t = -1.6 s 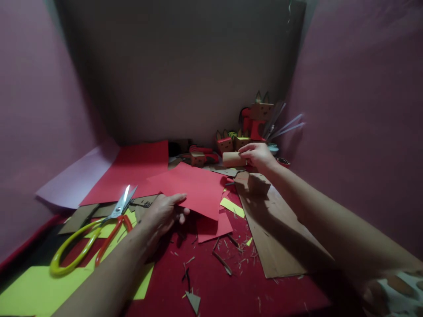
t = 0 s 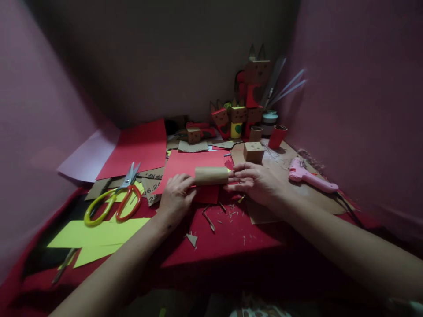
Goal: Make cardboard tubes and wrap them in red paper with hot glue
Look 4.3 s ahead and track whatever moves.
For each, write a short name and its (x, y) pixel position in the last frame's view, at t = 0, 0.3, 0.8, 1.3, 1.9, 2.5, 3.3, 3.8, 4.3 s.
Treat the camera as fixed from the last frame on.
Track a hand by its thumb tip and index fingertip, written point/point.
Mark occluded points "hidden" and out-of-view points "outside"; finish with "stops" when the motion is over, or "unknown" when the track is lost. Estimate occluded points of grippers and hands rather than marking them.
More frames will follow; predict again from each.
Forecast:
brown cardboard tube: (211, 176) (202, 171) (209, 177) (213, 179) (217, 182) (218, 181) (219, 181) (223, 177) (229, 177)
red paper sheet: (193, 170) (195, 168) (200, 168) (204, 168) (205, 171) (206, 169) (207, 168) (208, 166) (197, 162)
left hand: (195, 187)/(197, 189) (194, 186)/(194, 188) (200, 190)/(202, 191) (204, 191)/(208, 191) (211, 193)/(210, 195) (212, 190)/(211, 194) (213, 191)/(213, 195) (194, 178)/(194, 178) unknown
right hand: (234, 178)/(236, 170) (227, 171)/(229, 172) (227, 180)/(230, 167) (225, 179)/(226, 169) (227, 183)/(217, 165) (226, 181)/(217, 166) (219, 172)/(213, 165) (220, 170)/(216, 167) (226, 165)/(219, 166)

